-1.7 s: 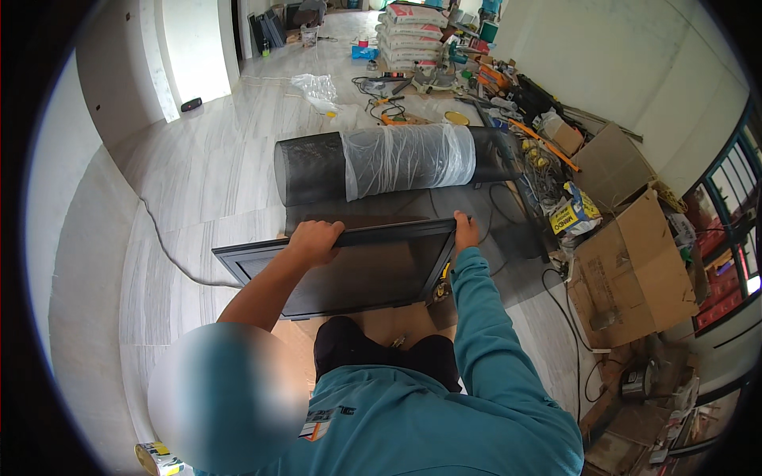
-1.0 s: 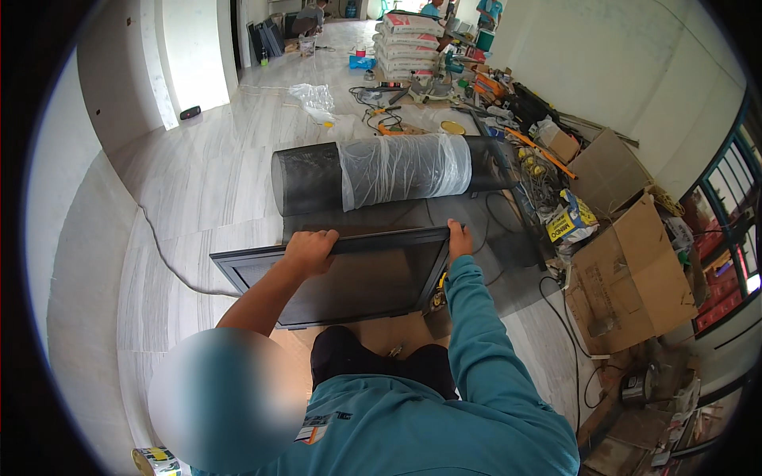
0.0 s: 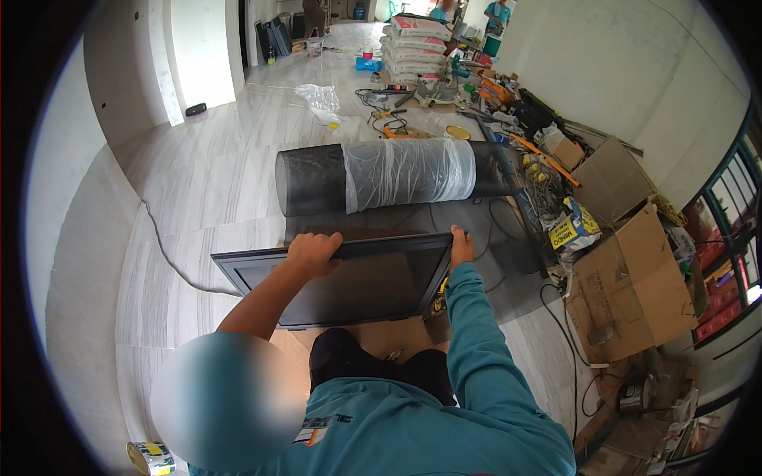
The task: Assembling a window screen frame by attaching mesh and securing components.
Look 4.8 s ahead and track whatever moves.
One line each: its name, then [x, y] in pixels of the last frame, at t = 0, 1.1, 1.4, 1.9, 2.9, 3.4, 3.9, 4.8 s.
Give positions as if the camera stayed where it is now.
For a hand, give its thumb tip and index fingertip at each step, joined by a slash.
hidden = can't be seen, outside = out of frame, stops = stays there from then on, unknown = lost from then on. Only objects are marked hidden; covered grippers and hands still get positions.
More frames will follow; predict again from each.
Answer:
dark-framed mesh window screen: [349, 282] [344, 279] [343, 279] [343, 278] [345, 278] [354, 280] [335, 281] [332, 279]
left hand: [339, 262]/[333, 246] [217, 259]/[213, 257] [214, 261]/[209, 259] [213, 258]/[207, 257] [213, 257]/[208, 256] [377, 255]/[370, 235] [446, 250]/[442, 242] [446, 267]/[456, 264]
right hand: [458, 225]/[457, 231] [461, 230]/[458, 238] [461, 230]/[457, 240] [460, 230]/[457, 240] [458, 230]/[455, 238] [463, 230]/[459, 239] [463, 230]/[456, 239] [319, 170]/[314, 131]

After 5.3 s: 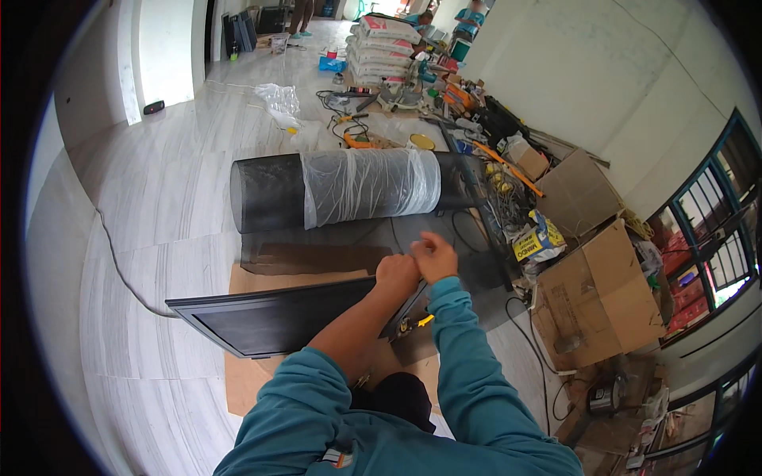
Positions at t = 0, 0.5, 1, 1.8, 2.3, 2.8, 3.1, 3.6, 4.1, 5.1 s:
dark-framed mesh window screen: [298, 318] [310, 310] [324, 312] [338, 325] [321, 326] [313, 311] [309, 320] [272, 327] [222, 330] [261, 318]
left hand: [414, 273]/[412, 265] [418, 282]/[410, 269] [421, 286]/[408, 275] [294, 318]/[278, 303] [191, 331]/[169, 311] [170, 296]/[167, 292] [171, 296]/[169, 298] [188, 301]/[186, 298] [198, 289]/[193, 287] [207, 303]/[199, 306]
right hand: [408, 247]/[417, 237] [438, 266]/[432, 268] [436, 267]/[431, 266] [439, 275]/[434, 273] [440, 282]/[436, 280] [442, 136]/[460, 115] [354, 219]/[359, 191] [225, 312]/[218, 290] [191, 287]/[188, 273] [321, 287]/[326, 261]

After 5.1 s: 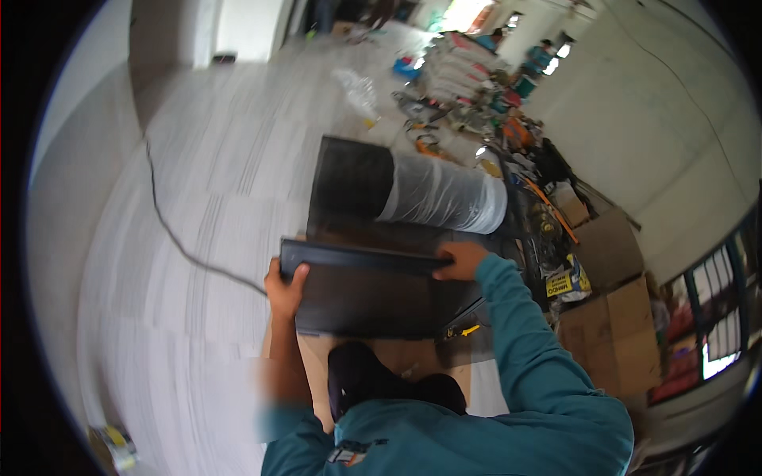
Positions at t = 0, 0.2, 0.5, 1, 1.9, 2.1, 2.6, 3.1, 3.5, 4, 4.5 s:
dark-framed mesh window screen: [367, 294] [391, 303] [413, 312] [514, 362] [530, 347] [554, 358] [564, 368] [577, 379] [581, 380] [581, 376] [570, 380]
left hand: [307, 265]/[291, 265] [308, 265]/[298, 267] [306, 260]/[295, 263] [294, 212]/[285, 243] [615, 253]/[612, 209] [591, 321]/[581, 291] [589, 328]/[577, 304] [609, 353]/[613, 327] [605, 367]/[611, 336] stops
right hand: [439, 278]/[442, 257] [512, 291]/[521, 274] [527, 294]/[535, 282] [630, 309]/[633, 289] [612, 328]/[609, 315] [607, 328]/[605, 318] [593, 355]/[603, 333] [610, 360]/[607, 346] [604, 370]/[596, 360] stops

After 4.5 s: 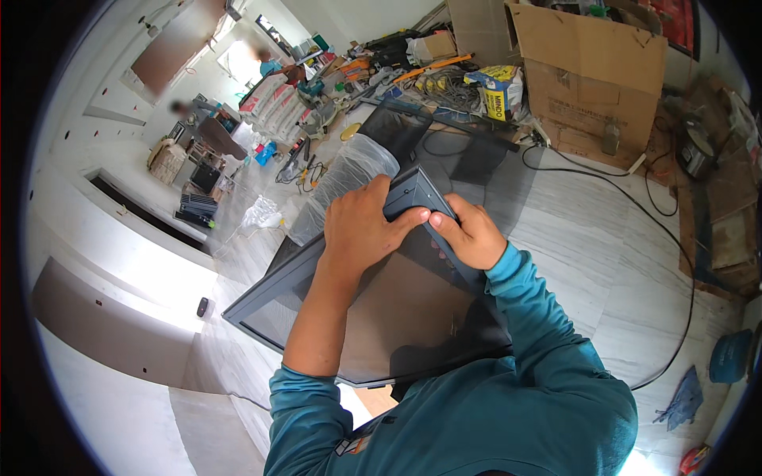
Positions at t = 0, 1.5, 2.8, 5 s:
dark-framed mesh window screen: [381, 297] [390, 322] [400, 317] [306, 376]
left hand: [430, 217]/[384, 196] [256, 388]/[206, 357] [216, 372]/[236, 346] [215, 449]/[221, 438]
right hand: [433, 218]/[433, 214] [533, 134]/[513, 139] [532, 142]/[516, 145] [475, 345]/[465, 343]

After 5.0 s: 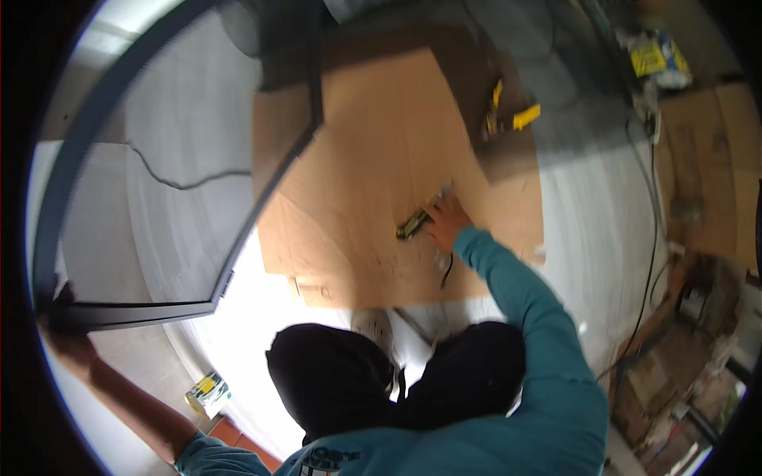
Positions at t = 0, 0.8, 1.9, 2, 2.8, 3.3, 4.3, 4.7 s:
right hand: [434, 236]/[424, 223] [484, 413]/[470, 398] unknown

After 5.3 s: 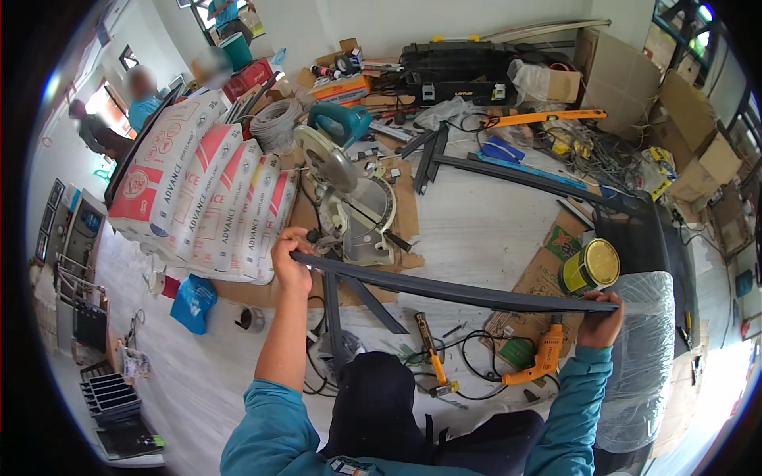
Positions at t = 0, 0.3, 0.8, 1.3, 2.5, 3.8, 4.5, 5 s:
dark-framed mesh window screen: [450, 292] [451, 298] [500, 295] [511, 295] [454, 274] [514, 289] stops
orange corded electric drill: [547, 353] [547, 353] [547, 353] [566, 368] [656, 392] [570, 367] [587, 366] [587, 362]
left hand: [291, 244]/[300, 234] [297, 241]/[301, 233] [559, 289]/[560, 257] [594, 302]/[598, 277] [578, 270]/[572, 251] [588, 275]/[562, 237] [579, 273]/[564, 236] [581, 278]/[564, 230]
right hand: [616, 297]/[605, 302] [611, 288]/[599, 284] [571, 305]/[569, 298] [554, 377]/[550, 372] [609, 418]/[624, 392] [535, 401]/[552, 385] [556, 402]/[573, 385] [555, 397]/[573, 382]

